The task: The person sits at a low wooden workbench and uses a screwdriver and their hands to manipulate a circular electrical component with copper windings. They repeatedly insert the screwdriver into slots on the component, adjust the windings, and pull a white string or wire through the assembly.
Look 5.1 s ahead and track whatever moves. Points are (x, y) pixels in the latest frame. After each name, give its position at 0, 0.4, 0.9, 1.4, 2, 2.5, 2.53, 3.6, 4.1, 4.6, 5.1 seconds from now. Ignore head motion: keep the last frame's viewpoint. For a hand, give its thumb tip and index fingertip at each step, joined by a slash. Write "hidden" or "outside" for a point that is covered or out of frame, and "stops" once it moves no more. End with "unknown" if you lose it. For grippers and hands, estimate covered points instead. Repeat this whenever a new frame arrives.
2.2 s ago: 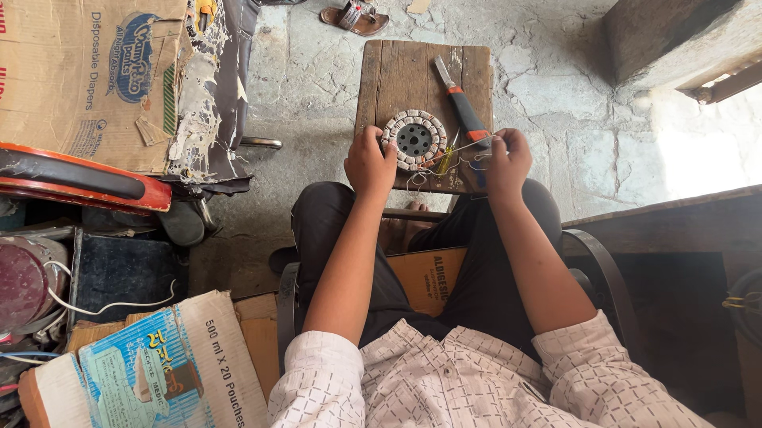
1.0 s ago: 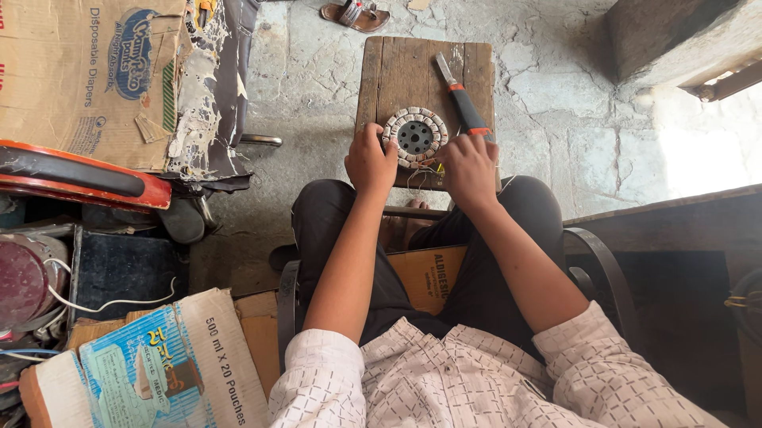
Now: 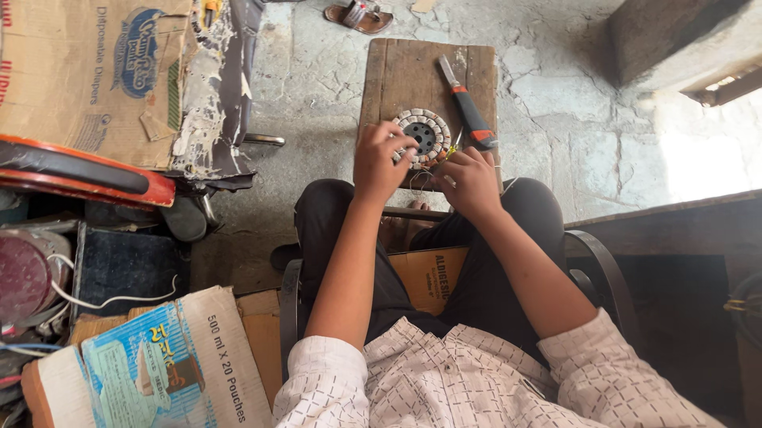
left hand: (414, 153)/(414, 146) (425, 168)/(424, 166) (423, 155)/(418, 156) (412, 185)/(398, 184) (416, 184)/(406, 182) (413, 188)/(408, 188) (412, 187)/(407, 187) (411, 180)/(400, 179) (412, 187)/(409, 188) (410, 175)/(406, 188) (422, 183)/(418, 188)
right hand: (432, 180)/(438, 177) (433, 190)/(439, 185) (430, 182)/(437, 171) (427, 170)/(430, 167) (428, 169)/(433, 166) (428, 169)/(433, 166) (428, 169)/(433, 166) (430, 167)/(433, 162) (428, 170)/(432, 165) (430, 165)/(433, 161) (428, 163)/(432, 158)

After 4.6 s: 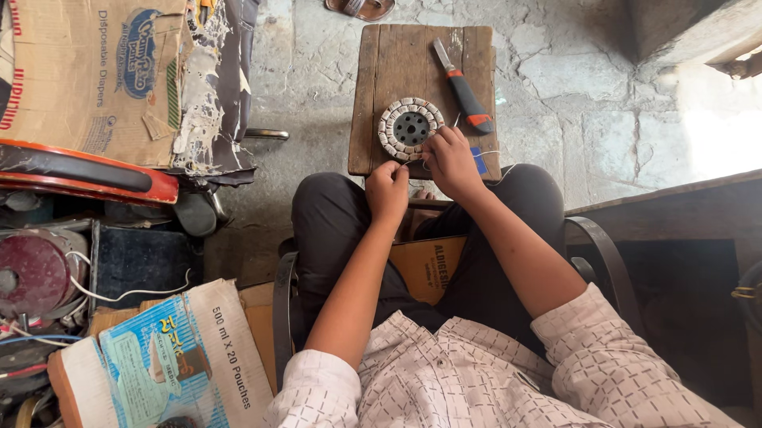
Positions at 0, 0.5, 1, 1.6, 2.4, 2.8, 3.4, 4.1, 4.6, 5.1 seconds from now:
thin white string: (412, 163) (417, 168) (414, 170) (411, 166) (421, 164) (420, 164) (415, 164) (419, 176) (427, 159) (424, 152)
left hand: (405, 165)/(402, 178) (417, 173)/(414, 177) (417, 176)/(409, 180) (413, 171)/(407, 178) (419, 173)/(414, 174) (416, 169)/(407, 176) (402, 155)/(397, 163) (418, 161)/(401, 168) (421, 160)/(418, 150) (420, 157)/(419, 153)

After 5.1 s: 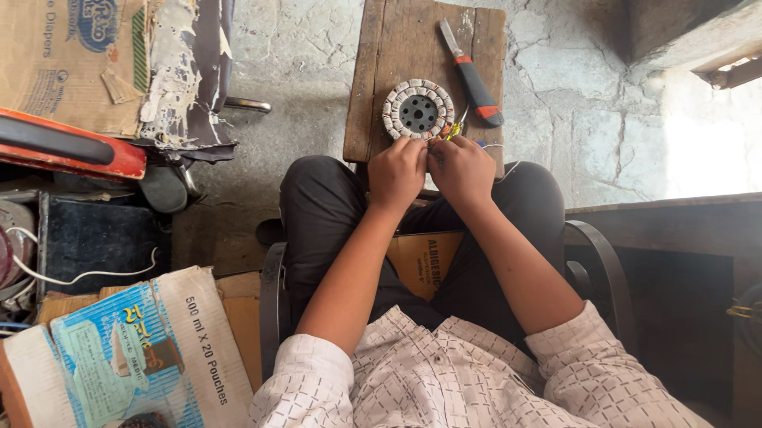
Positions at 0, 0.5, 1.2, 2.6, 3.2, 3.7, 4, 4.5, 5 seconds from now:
thin white string: (427, 143) (419, 148) (425, 145) (441, 147) (457, 168) (420, 194) (452, 176) (438, 147) (444, 156)
left hand: (423, 147)/(423, 143) (415, 144)/(413, 134) (415, 143)/(409, 139) (440, 155)/(429, 161) (464, 171)/(444, 177) (428, 140)/(436, 156) (454, 169)/(443, 175) (452, 177)/(444, 182) (416, 133)/(425, 154)
right hand: (429, 156)/(434, 152) (422, 150)/(430, 146) (438, 170)/(437, 166) (446, 157)/(444, 152) (461, 147)/(462, 160) (426, 253)/(436, 253) (460, 142)/(453, 161) (447, 154)/(433, 158) (461, 168)/(448, 181)

